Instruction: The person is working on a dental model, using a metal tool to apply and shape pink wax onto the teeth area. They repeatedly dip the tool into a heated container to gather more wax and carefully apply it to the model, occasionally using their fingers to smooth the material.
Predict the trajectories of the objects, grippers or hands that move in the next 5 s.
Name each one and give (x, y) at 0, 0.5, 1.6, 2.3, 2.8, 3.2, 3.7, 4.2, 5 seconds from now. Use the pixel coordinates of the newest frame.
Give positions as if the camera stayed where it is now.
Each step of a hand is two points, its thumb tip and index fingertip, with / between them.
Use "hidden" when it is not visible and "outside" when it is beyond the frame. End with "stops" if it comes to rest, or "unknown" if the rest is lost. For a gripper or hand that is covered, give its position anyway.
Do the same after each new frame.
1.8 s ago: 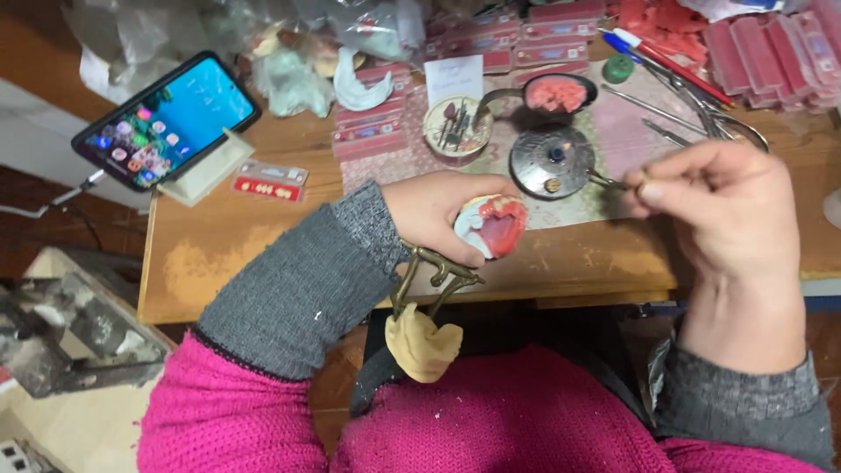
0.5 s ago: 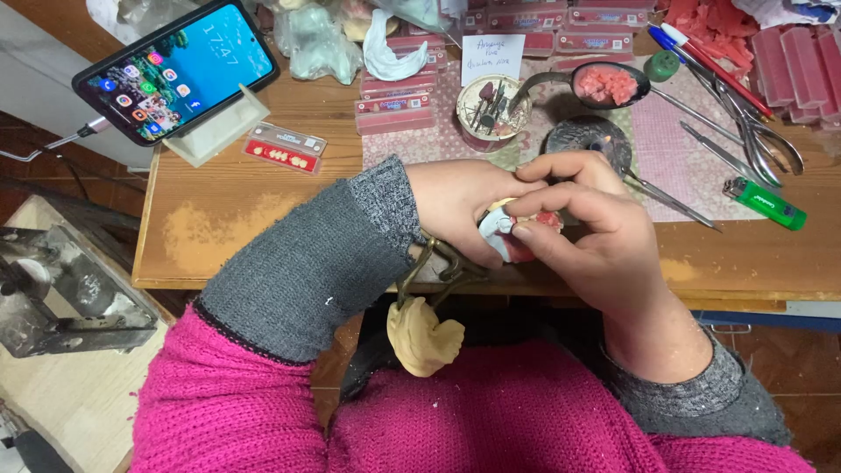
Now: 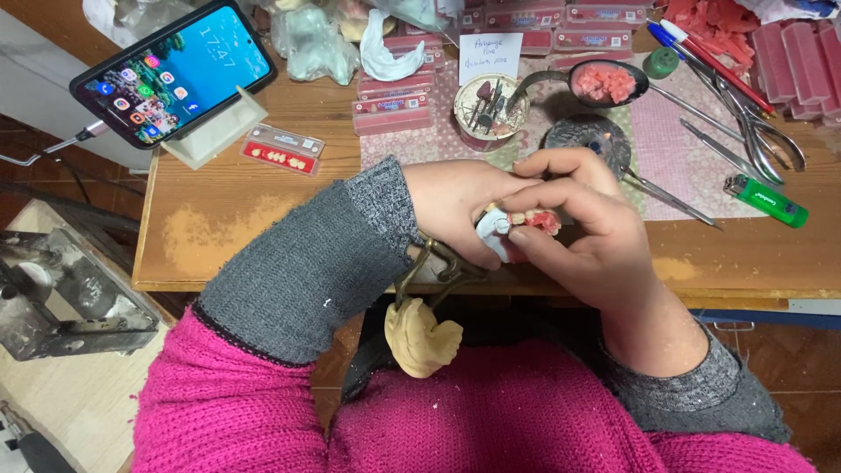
dental model on brass articulator: (463, 273) (461, 273) (461, 273) (461, 274) (461, 273) (463, 257) (496, 203) (524, 256) (538, 244)
left hand: (490, 269)/(541, 229) (489, 269)/(525, 238) (490, 273)/(536, 238) (490, 273)/(536, 235) (492, 272)/(536, 236) (493, 247)/(544, 173) (508, 181)/(515, 88) (522, 203)/(577, 201) (489, 215)/(529, 168)
right hand: (513, 232)/(515, 205) (506, 232)/(514, 217) (507, 233)/(514, 218) (511, 233)/(516, 219) (510, 232)/(516, 216) (533, 252)/(601, 153) (470, 284)/(603, 180) (516, 325)/(552, 153) (524, 314)/(552, 178)

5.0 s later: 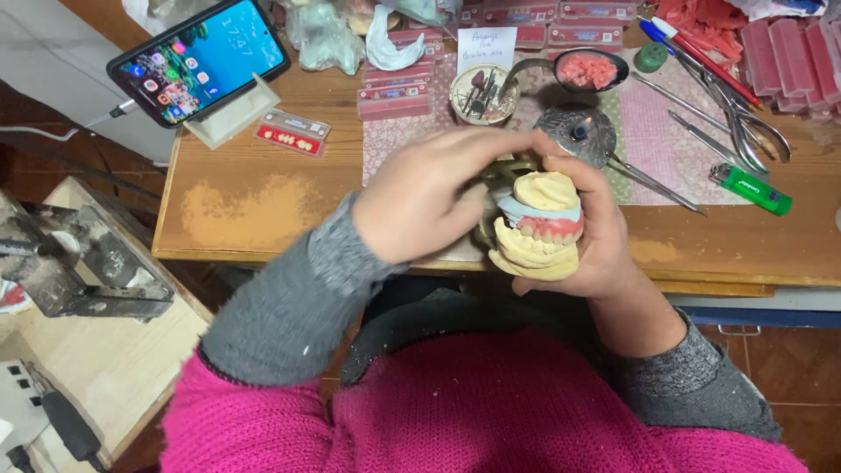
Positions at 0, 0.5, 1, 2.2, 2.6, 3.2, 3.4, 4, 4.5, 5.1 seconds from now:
dental model on brass articulator: (536, 223) (533, 223) (530, 227) (532, 227) (529, 229) (527, 229) (533, 225) (556, 230) (526, 237) (430, 194)
left hand: (489, 194)/(527, 146) (503, 235)/(517, 176) (500, 234)/(509, 182) (500, 231)/(512, 181) (503, 231)/(510, 185) (504, 233)/(508, 187) (505, 246)/(515, 181) (510, 266)/(565, 180) (482, 260)/(549, 183) (473, 245)/(367, 158)
right hand: (522, 294)/(553, 161) (512, 291)/(543, 159) (506, 292)/(539, 164) (500, 289)/(544, 164) (496, 288)/(540, 166) (498, 289)/(539, 169) (507, 289)/(548, 164) (558, 311)/(557, 156) (520, 297)/(528, 173) (437, 289)/(484, 169)

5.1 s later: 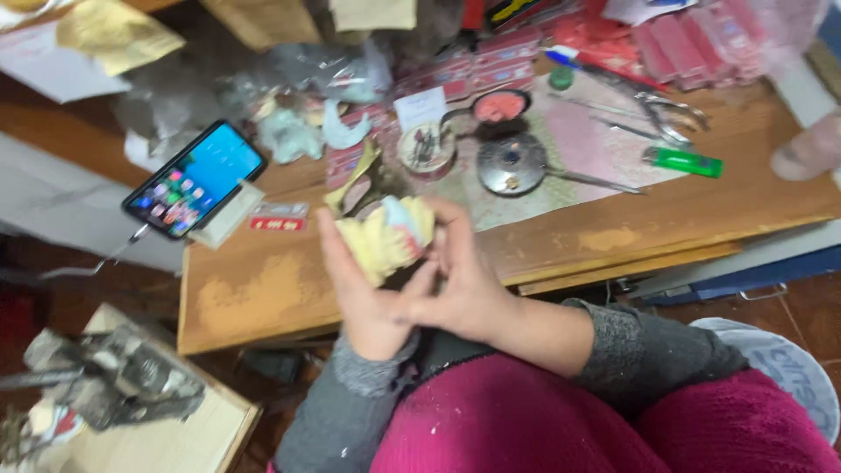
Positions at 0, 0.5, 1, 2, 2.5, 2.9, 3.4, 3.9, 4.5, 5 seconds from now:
dental model on brass articulator: (381, 231) (400, 227) (415, 215) (422, 222) (427, 223) (431, 227) stops
metal wax spatula: (597, 180) (593, 187) (605, 174) (590, 157) (593, 159) (594, 159) (592, 160) (593, 161) (555, 240) (541, 258)
left hand: (432, 268)/(324, 213) (438, 268)/(358, 194) (448, 247)/(368, 181) (457, 261)/(383, 190) (461, 261)/(387, 188) (461, 257)/(395, 195) (459, 255)/(401, 195) (460, 256)/(398, 192) (460, 250)/(400, 193) (461, 246)/(403, 197)
right hand: (400, 309)/(422, 202) (598, 195)/(607, 188) (581, 165)/(578, 160) (597, 142)/(567, 153) (599, 143)/(570, 153) (601, 145)/(572, 155) (602, 144)/(572, 154) (603, 146)/(573, 155) (529, 226)/(526, 228) (501, 239)/(495, 243)

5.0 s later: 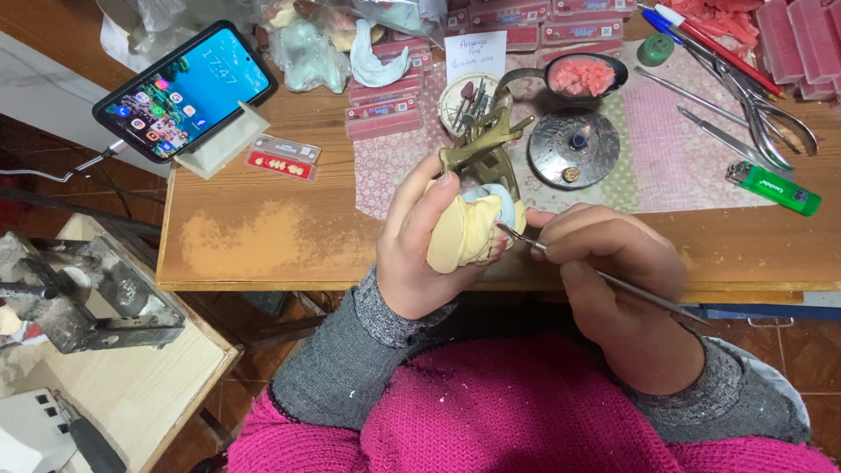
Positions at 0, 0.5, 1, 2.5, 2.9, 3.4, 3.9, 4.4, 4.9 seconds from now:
dental model on brass articulator: (473, 219) (473, 219) (474, 218) (472, 218) (471, 216) (469, 214) (462, 202) stops
metal wax spatula: (605, 276) (604, 276) (603, 276) (590, 285) (591, 288) (586, 302) (675, 137) (689, 111) (687, 102)
left hand: (502, 240)/(448, 179) (504, 241)/(452, 179) (504, 240)/(451, 179) (500, 242)/(442, 172) (498, 246)/(437, 170) (495, 250)/(430, 170) (495, 252)/(423, 158) stops
right hand: (563, 249)/(556, 254) (564, 251)/(554, 253) (565, 250)/(555, 253) (555, 260)/(548, 259) (558, 256)/(552, 261) (555, 267)/(550, 266) (682, 114)/(637, 122) (692, 96)/(662, 100) (712, 85)/(667, 90)

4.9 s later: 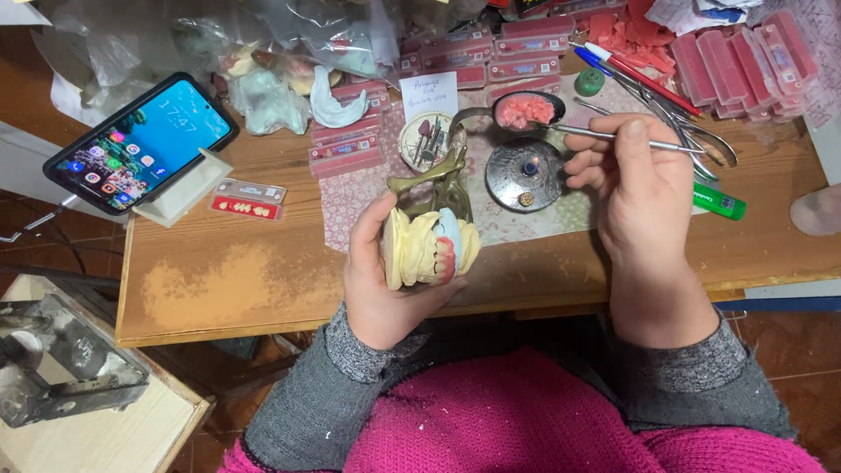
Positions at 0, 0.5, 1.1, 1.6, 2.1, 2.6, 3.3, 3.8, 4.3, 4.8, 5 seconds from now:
metal wax spatula: (620, 137) (615, 135) (618, 142) (613, 141) (616, 138) (616, 165) (615, 168) (547, 235) (547, 244) (540, 245) (538, 246)
right hand: (639, 122)/(602, 126) (642, 117)/(601, 124) (637, 130)/(606, 127) (630, 130)/(598, 127) (639, 123)/(598, 125) (649, 146)/(607, 154) (652, 150)/(608, 160) (586, 225)/(545, 239) (578, 239)/(543, 250) (569, 244)/(534, 249) (565, 247)/(534, 249)

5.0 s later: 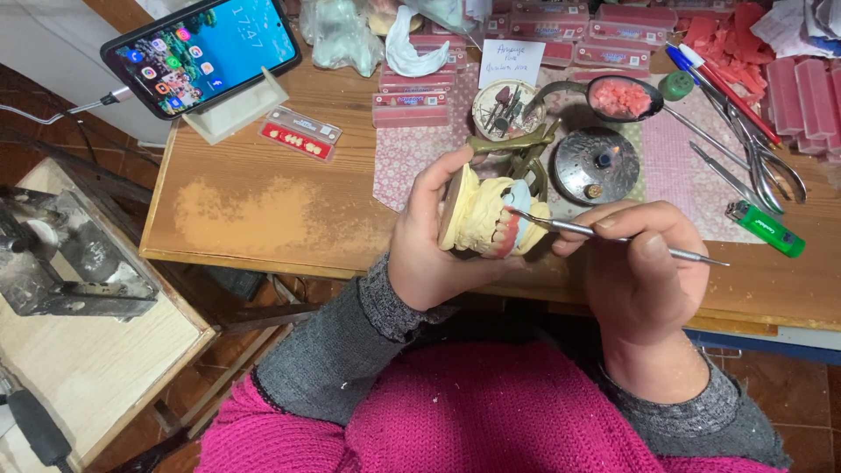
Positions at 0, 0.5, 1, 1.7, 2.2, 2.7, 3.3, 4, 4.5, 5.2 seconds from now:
metal wax spatula: (618, 238) (625, 260) (618, 260) (617, 287) (619, 294) (617, 286) (681, 250) (718, 153) (710, 143) (710, 153)
left hand: (518, 269)/(462, 152) (518, 267)/(464, 150) (518, 265)/(463, 150) (516, 258)/(464, 151) (517, 252)/(461, 153) (517, 258)/(460, 153) (514, 262)/(462, 153) stops
right hand: (652, 244)/(609, 241) (645, 258)/(607, 260) (640, 264)/(600, 263) (615, 286)/(583, 267) (614, 303)/(591, 275) (614, 303)/(588, 270) (701, 228)/(657, 221) (736, 140)/(696, 131) (745, 135)/(695, 125) (732, 145)/(692, 135)

